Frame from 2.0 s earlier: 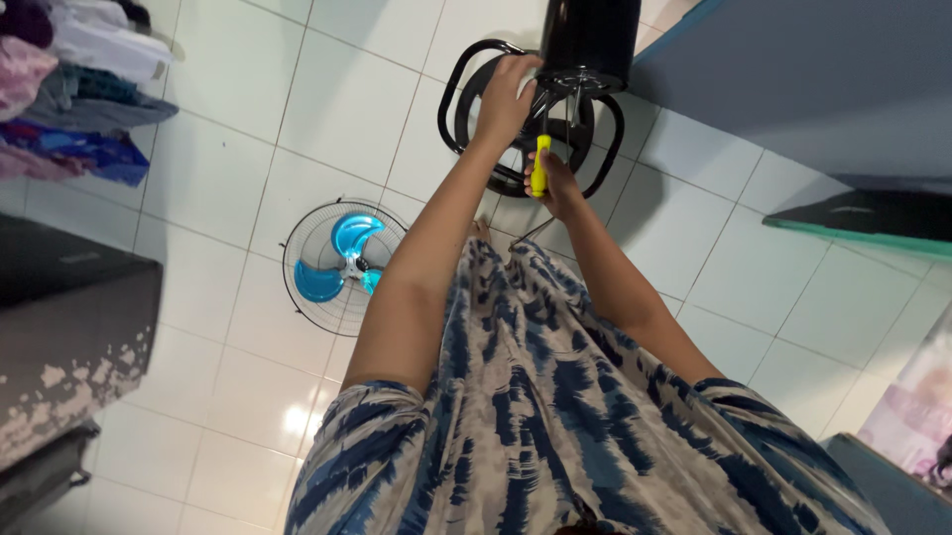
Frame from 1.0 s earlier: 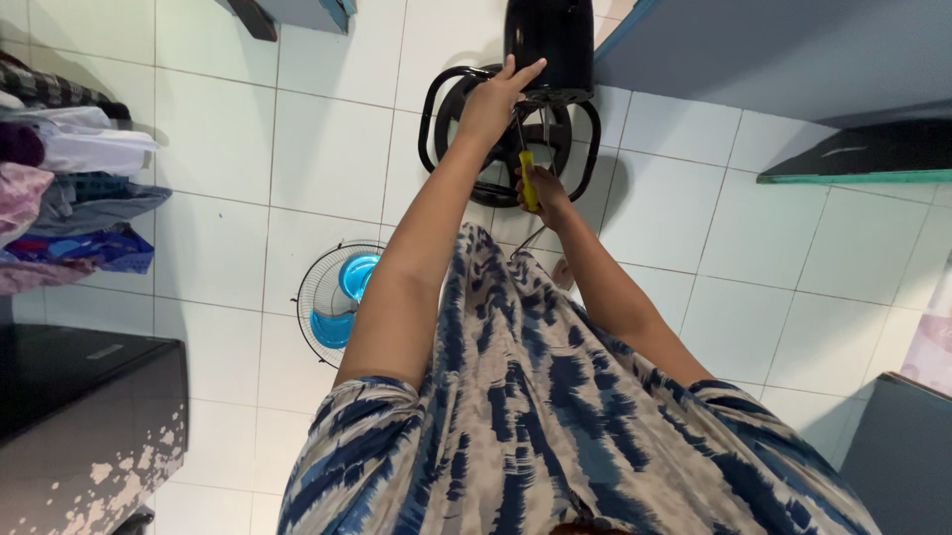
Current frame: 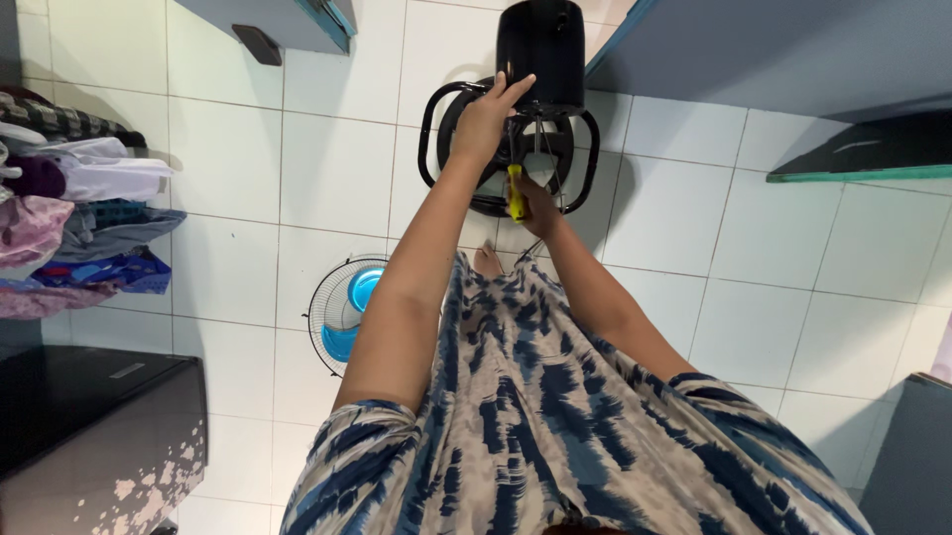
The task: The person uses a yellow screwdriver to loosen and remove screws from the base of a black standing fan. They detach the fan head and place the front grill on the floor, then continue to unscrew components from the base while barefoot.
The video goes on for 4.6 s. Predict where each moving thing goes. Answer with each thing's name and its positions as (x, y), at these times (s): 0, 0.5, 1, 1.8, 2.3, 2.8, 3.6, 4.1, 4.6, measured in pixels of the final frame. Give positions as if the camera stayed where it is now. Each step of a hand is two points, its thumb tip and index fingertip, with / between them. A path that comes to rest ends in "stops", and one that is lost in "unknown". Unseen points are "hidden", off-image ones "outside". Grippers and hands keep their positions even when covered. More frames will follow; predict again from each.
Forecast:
yellow screwdriver: (515, 174) (514, 175) (506, 170) stops
left hand: (494, 116)/(530, 74) (498, 117)/(536, 74) (506, 198)/(492, 192) (490, 187)/(503, 193) (503, 197)/(490, 193) (493, 191)/(507, 198) (497, 201)/(482, 195) (476, 189)/(495, 193) (490, 189)/(503, 193)
right hand: (516, 176)/(508, 179) (501, 170)/(508, 180) (511, 162)/(504, 167) (506, 174)/(495, 172) (495, 171)/(492, 170) (502, 168)/(493, 177) (492, 170)/(488, 169) (498, 169)/(488, 163) (502, 163)/(494, 164)

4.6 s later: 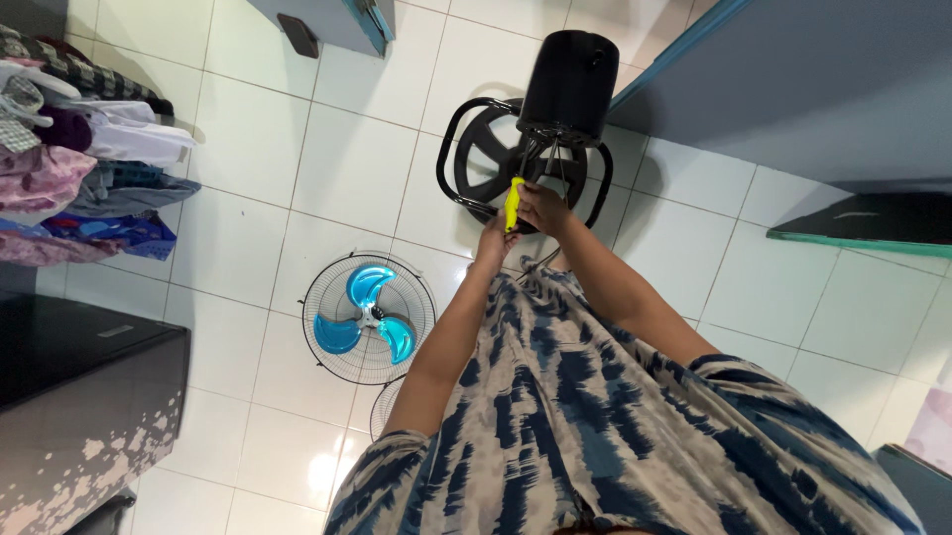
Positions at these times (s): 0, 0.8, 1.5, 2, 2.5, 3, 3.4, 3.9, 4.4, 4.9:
left hand: (502, 205)/(513, 210) (501, 209)/(516, 214) (514, 217)/(504, 215) (501, 207)/(516, 214) (518, 218)/(501, 211) (507, 209)/(516, 212) (493, 202)/(515, 207) (512, 206)/(515, 210) (501, 200)/(516, 206) (523, 204)/(505, 209)

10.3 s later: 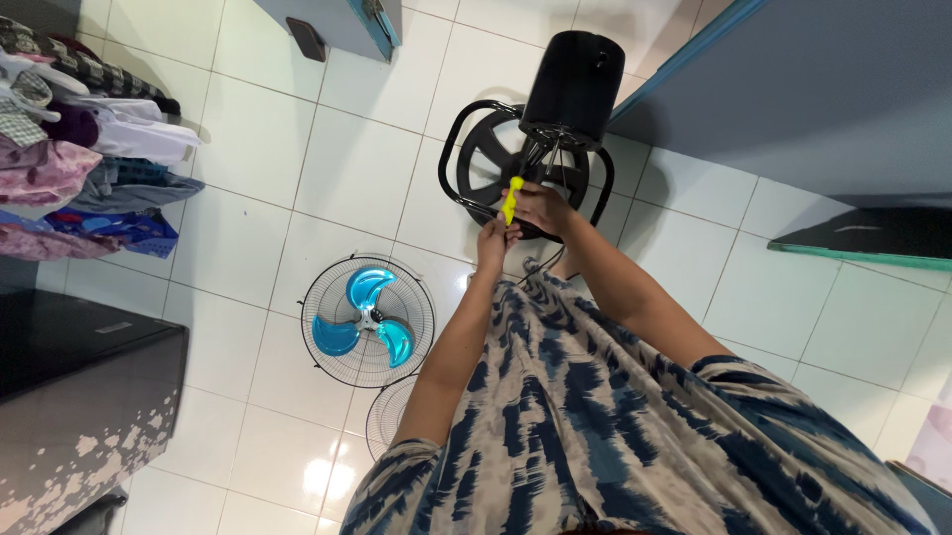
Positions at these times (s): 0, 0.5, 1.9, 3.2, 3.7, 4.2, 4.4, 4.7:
left hand: (502, 210)/(512, 217) (517, 223)/(504, 219) (504, 212)/(502, 217) (505, 213)/(511, 212) (504, 210)/(506, 209) (488, 209)/(494, 209) (498, 205)/(499, 210) (505, 208)/(513, 217)
right hand: (516, 191)/(508, 185) (511, 187)/(508, 189) (518, 193)/(502, 202) (513, 191)/(505, 196) (526, 208)/(524, 195) (567, 124)/(558, 106) (550, 131)/(536, 104) (555, 129)/(542, 106)

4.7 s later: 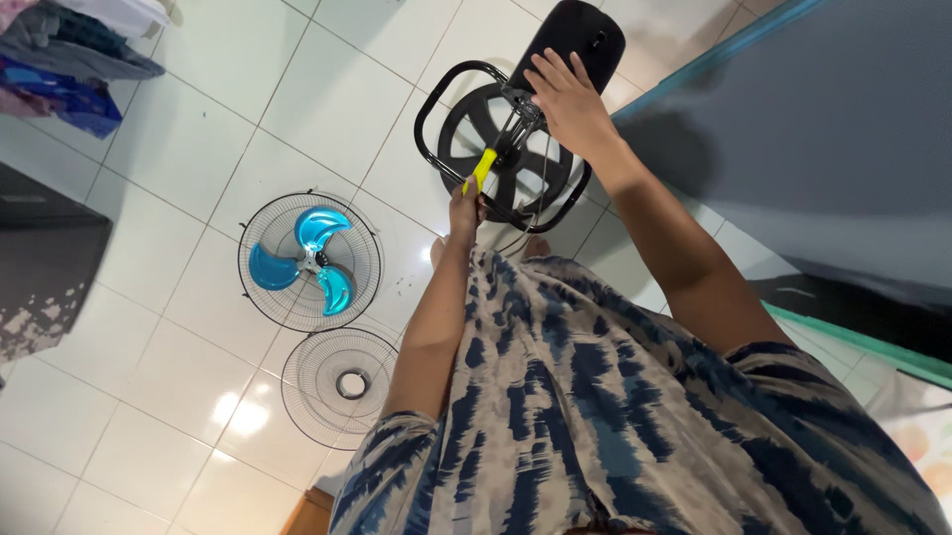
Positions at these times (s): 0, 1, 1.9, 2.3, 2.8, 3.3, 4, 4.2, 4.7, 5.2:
left hand: (472, 176)/(478, 188) (476, 177)/(478, 182) (471, 172)/(473, 181) (456, 165)/(464, 179) (466, 172)/(462, 176) (458, 170)/(466, 183) (468, 166)/(472, 178) (466, 167)/(469, 177) (473, 171)/(470, 177) (469, 168)/(481, 190)
right hand: (537, 103)/(529, 74) (540, 107)/(531, 80) (553, 107)/(542, 87) (554, 106)/(545, 87) (549, 111)/(542, 94) (549, 111)/(542, 92) (548, 112)/(542, 93) (549, 113)/(542, 93) (506, 206)/(497, 199) (494, 163)/(486, 164)

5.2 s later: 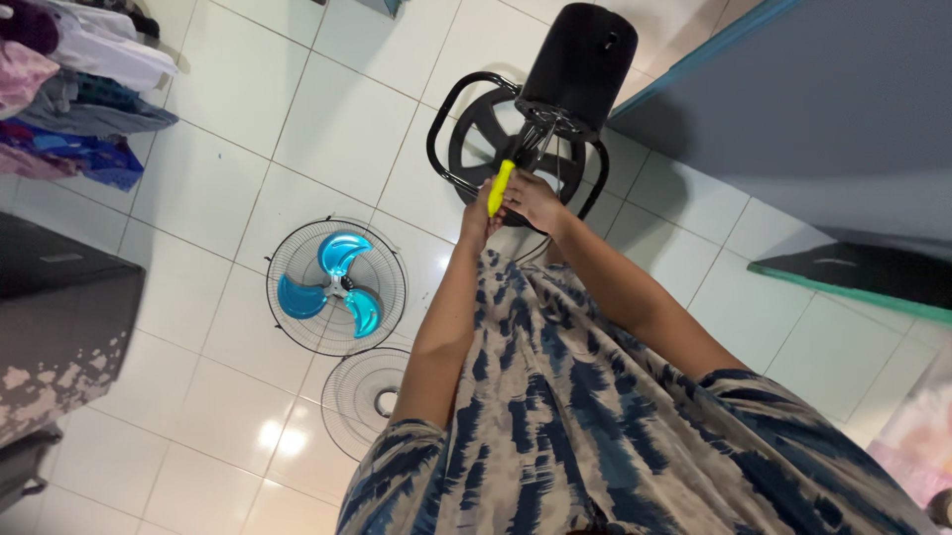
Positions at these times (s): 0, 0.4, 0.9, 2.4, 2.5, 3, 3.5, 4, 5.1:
yellow screwdriver: (506, 171) (507, 180) (507, 185) (516, 196) (516, 196) (513, 197) (514, 206) (518, 232) (536, 320)
left hand: (487, 180)/(501, 201) (493, 151)/(493, 146) (520, 131)/(523, 131) (521, 131)/(525, 133) (520, 132)/(522, 134) (520, 131)/(525, 133) (517, 139)/(518, 145) (502, 166)/(511, 166) (500, 291)/(509, 286)
right hand: (513, 172)/(503, 174) (508, 179)/(506, 175) (501, 186)/(502, 179) (509, 196)/(517, 195) (509, 195)/(517, 194) (507, 196)/(515, 193) (507, 205)/(515, 202) (511, 232)/(514, 225) (512, 322)/(513, 307)

